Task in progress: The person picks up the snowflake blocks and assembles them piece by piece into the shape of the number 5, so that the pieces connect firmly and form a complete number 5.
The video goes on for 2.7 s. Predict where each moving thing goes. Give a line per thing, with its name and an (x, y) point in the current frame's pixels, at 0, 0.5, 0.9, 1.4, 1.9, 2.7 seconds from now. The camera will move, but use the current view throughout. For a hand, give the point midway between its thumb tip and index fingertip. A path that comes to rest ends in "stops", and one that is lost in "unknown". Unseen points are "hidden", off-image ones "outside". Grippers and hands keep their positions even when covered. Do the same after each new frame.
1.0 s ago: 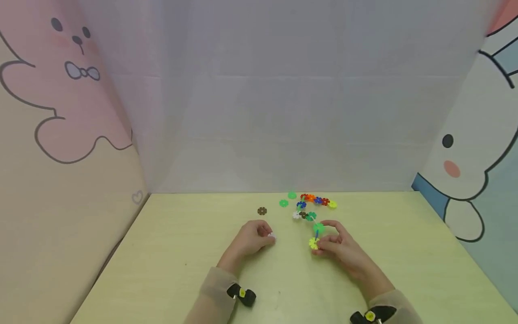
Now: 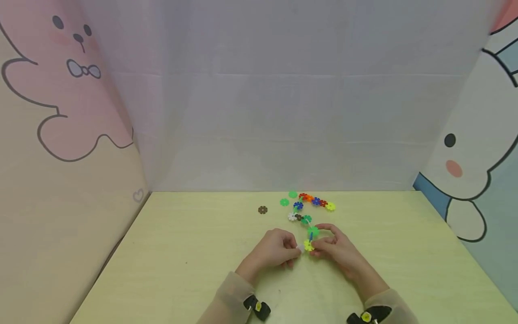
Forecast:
white snowflake block: (300, 248) (301, 249) (304, 248) (310, 249) (312, 247) (313, 246)
left hand: (297, 254) (298, 255) (301, 253) (304, 254) (271, 225) (262, 212)

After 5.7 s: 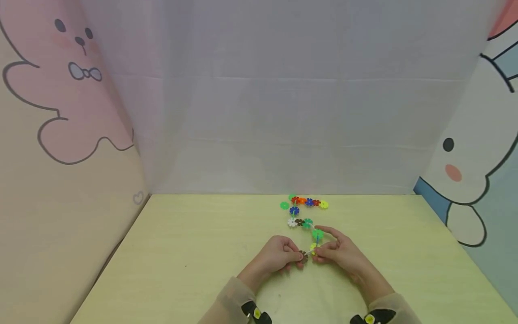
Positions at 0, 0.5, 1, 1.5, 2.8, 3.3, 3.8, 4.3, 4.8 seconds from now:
green snowflake block: (284, 205) (284, 205) (284, 205) (284, 205) (284, 210) (281, 218) (285, 240) (293, 252) (296, 251)
left hand: (301, 257) (301, 255) (302, 256) (280, 232) (283, 210) (280, 219) (284, 239) (290, 252) (293, 251)

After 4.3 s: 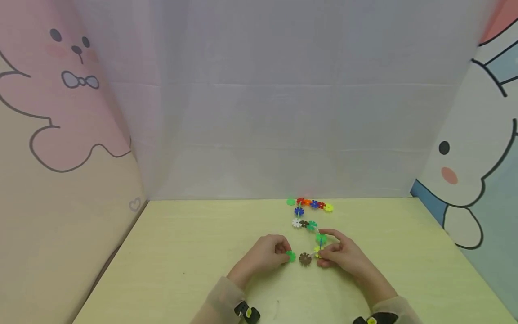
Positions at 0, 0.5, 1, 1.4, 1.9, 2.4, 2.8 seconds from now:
green snowflake block: (291, 257) (295, 256) (298, 254) (301, 255) (303, 258) (304, 259) (307, 262)
left hand: (289, 257) (292, 256) (295, 254) (298, 257) (298, 260) (300, 262) (302, 264)

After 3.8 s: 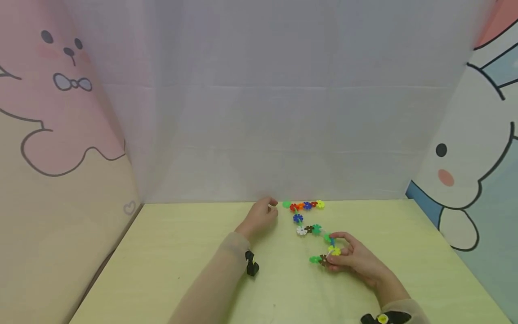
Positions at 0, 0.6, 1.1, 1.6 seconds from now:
white snowflake block: (329, 256) (329, 255) (328, 255) (313, 255)
brown snowflake block: (324, 260) (324, 259) (323, 259) (307, 260)
green snowflake block: (315, 259) (316, 258) (315, 259) (298, 260)
green snowflake block: (287, 204) (288, 205) (283, 223) (274, 247)
left hand: (276, 208) (284, 210) (280, 226) (272, 246)
right hand: (329, 247) (329, 247) (328, 247) (313, 247)

